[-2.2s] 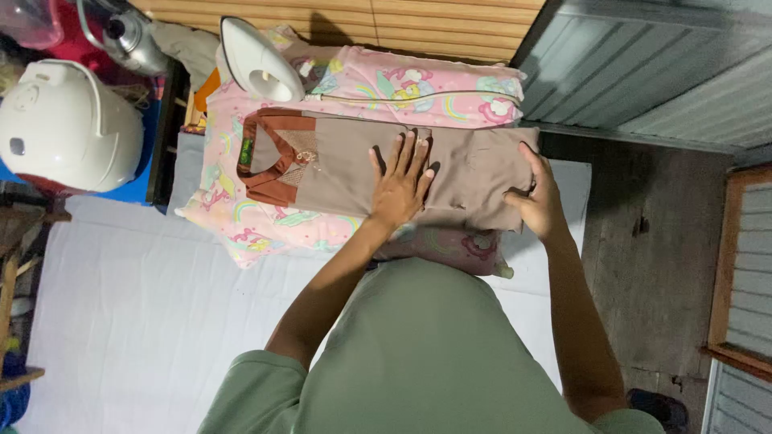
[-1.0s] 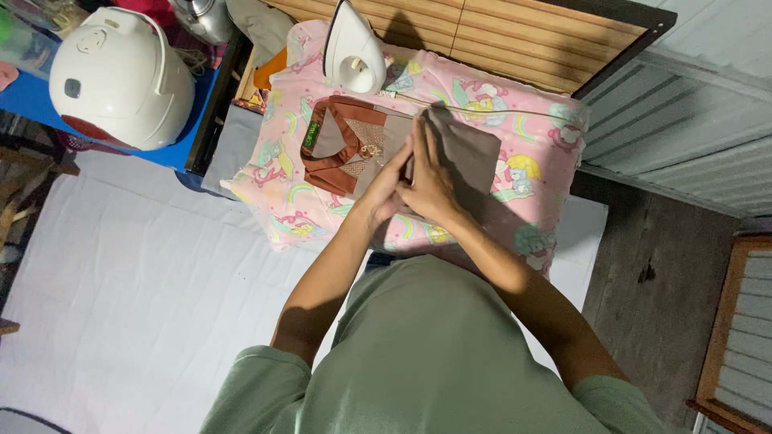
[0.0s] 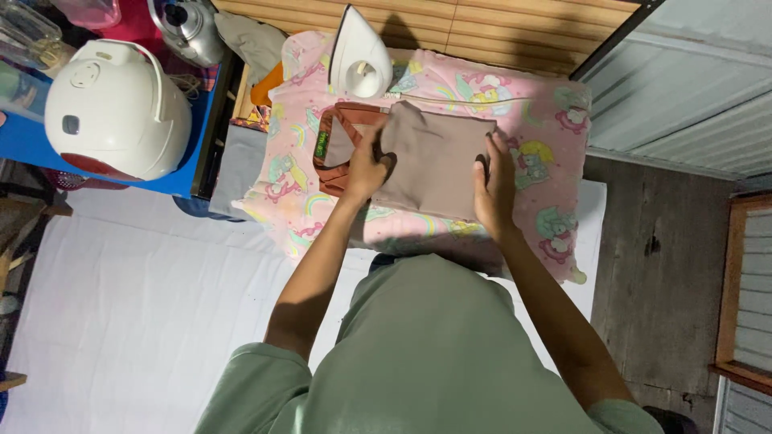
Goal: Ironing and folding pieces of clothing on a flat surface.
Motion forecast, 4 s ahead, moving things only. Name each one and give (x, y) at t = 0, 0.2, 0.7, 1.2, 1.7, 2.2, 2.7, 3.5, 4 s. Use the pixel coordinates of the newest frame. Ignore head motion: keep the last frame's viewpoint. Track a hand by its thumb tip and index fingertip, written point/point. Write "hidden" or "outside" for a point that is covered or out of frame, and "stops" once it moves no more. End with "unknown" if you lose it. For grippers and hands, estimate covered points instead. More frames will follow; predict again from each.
taupe shirt with rust collar: (416, 160) (413, 158) (401, 156) (396, 153) (399, 157) (397, 156) (404, 154) stops
left hand: (389, 160)/(387, 121) (382, 157)/(392, 128) (351, 157)/(356, 124) (341, 149)/(341, 127) (354, 100)/(342, 105) (348, 102)/(339, 110) (370, 157)/(365, 128) (379, 134)/(366, 108) (373, 139)/(362, 112)
right hand: (479, 164)/(489, 136) (455, 166)/(470, 136) (450, 164)/(456, 135) (420, 173)/(439, 137) (411, 170)/(428, 135) (409, 171)/(425, 135) (393, 187)/(416, 138) (440, 142)/(462, 117) (420, 166)/(439, 132)

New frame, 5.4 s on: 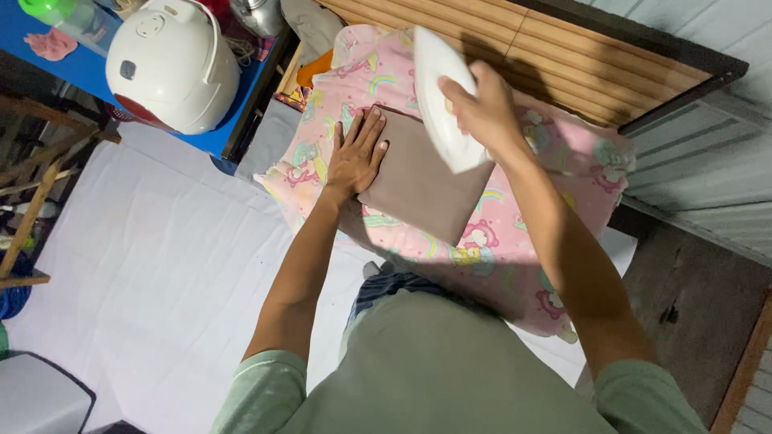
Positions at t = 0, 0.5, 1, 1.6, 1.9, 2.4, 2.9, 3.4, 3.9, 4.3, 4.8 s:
white corded clothes iron: (449, 101) (420, 183) (438, 182) (472, 189) (482, 195) (490, 212) (499, 192) (487, 226) (434, 184) (436, 183) (438, 178)
left hand: (384, 145)/(382, 117) (384, 146)/(385, 122) (387, 147)/(387, 120) (387, 146)/(387, 120) (386, 147)/(387, 121) (387, 147)/(388, 121) (387, 146)/(388, 120) (386, 145)/(387, 120) (385, 146)/(386, 120) (386, 145)/(386, 119) (428, 149)/(414, 143)
right hand: (442, 84)/(455, 91) (413, 162)/(436, 140) (433, 155)/(443, 137) (473, 149)/(484, 128) (485, 170)/(499, 152) (492, 191)/(505, 174) (504, 163)/(515, 145) (486, 201)/(494, 177) (428, 153)/(436, 132) (427, 153)/(441, 129) (471, 191)/(479, 172)

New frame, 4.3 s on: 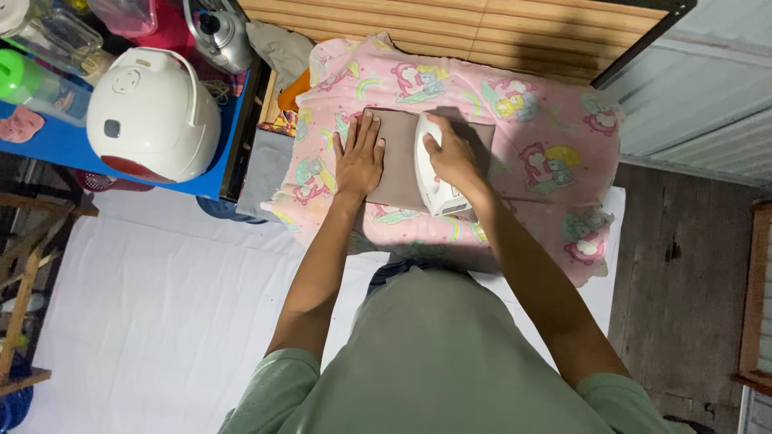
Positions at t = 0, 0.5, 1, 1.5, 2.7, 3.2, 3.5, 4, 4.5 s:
white corded clothes iron: (439, 166) (441, 160) (451, 159) (390, 151) (379, 140) (369, 150) (366, 135) (351, 183) (388, 170)
left hand: (381, 142)/(376, 118) (427, 134)/(410, 133) (461, 159)/(433, 126) (390, 147)/(374, 109) (380, 126)/(365, 103) (368, 135)/(355, 111) (366, 119)/(351, 95) (349, 174)/(338, 149) (391, 163)/(377, 136)
right hand: (425, 139)/(432, 114) (478, 163)/(480, 144) (599, 192)/(598, 192) (570, 161)/(569, 161) (429, 177)/(436, 144) stops

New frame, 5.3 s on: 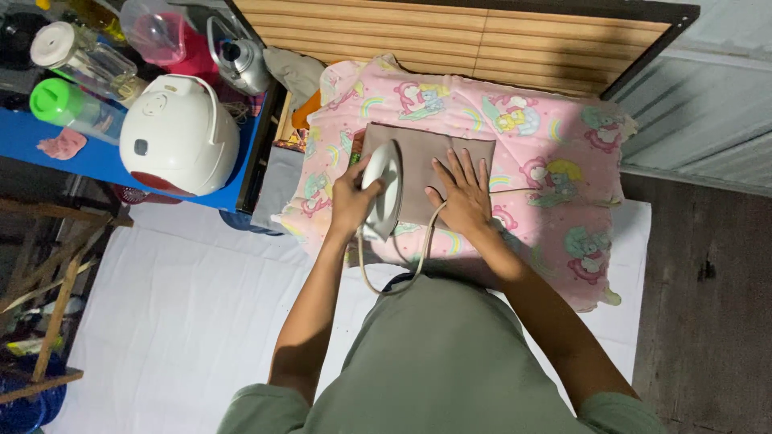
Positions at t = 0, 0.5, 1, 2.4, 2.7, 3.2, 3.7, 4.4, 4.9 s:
white corded clothes iron: (381, 189) (371, 169) (380, 177) (442, 199) (477, 170) (470, 198) (472, 197) (506, 175) (550, 178)
left hand: (382, 182)/(372, 156) (369, 157)/(359, 133) (380, 166)/(373, 142) (446, 190)/(436, 163) (485, 157)/(473, 130) (478, 194)/(465, 163) (480, 192)/(469, 161) (520, 166)/(505, 135) (567, 168)/(545, 141)
right hand: (428, 190)/(435, 158) (428, 191)/(436, 160) (458, 180)/(459, 152) (511, 194)/(512, 170) (515, 192)/(516, 172) (517, 188)/(521, 168) (521, 191)/(525, 168) (578, 198)/(579, 175) (592, 197)/(592, 180)

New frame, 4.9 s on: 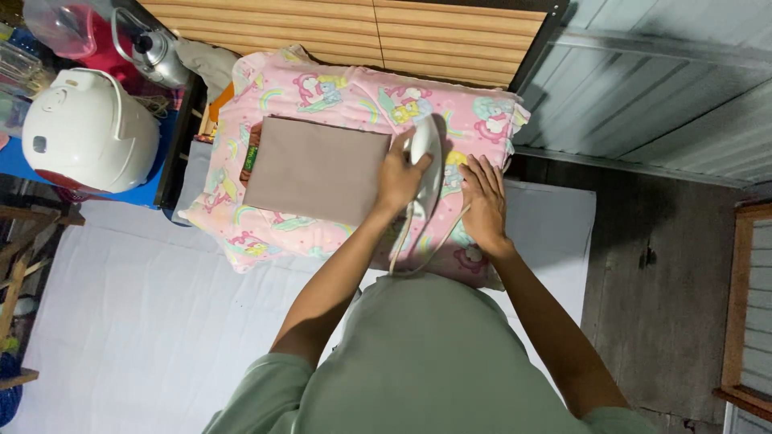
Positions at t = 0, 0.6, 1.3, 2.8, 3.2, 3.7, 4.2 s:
white corded clothes iron: (423, 166) (425, 173) (426, 113) (417, 118) stops
left hand: (430, 155)/(412, 130) (429, 166)/(430, 157) (452, 159)/(448, 140) (390, 178)/(387, 155) (251, 197)/(242, 194) (242, 197)/(238, 203) (240, 194)/(232, 193)
right hand: (464, 184)/(463, 167) (469, 184)/(469, 168) (515, 178)/(516, 171) (430, 211)/(429, 187) (374, 200)/(371, 186) (364, 175)/(382, 143) (363, 185)/(382, 152)

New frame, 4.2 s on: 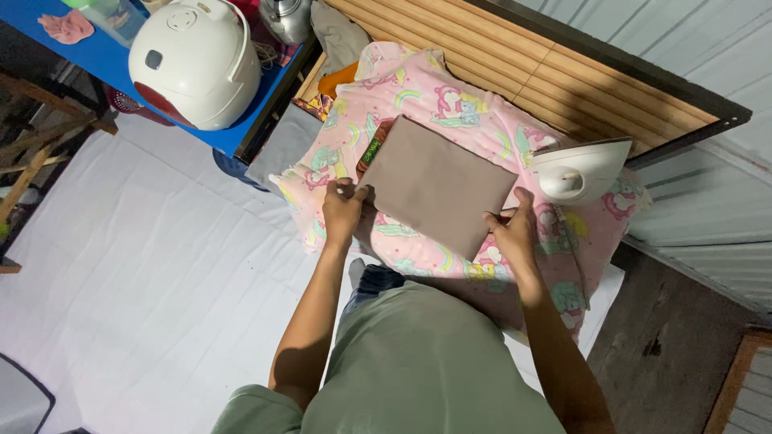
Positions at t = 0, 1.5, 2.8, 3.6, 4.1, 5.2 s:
taupe shirt with rust collar: (435, 187) (412, 189) (412, 179) (412, 180) (408, 186) (261, 106)
left hand: (364, 188)/(351, 183) (357, 170)/(358, 177) (354, 214)/(346, 214) (364, 215)/(357, 175) (355, 220)/(355, 181) (260, 170)/(226, 133)
right hand: (487, 216)/(515, 190) (446, 174)/(458, 177) (462, 151)/(488, 129) (474, 181)/(490, 157) (472, 188)/(463, 160) (311, 85)/(275, 57)

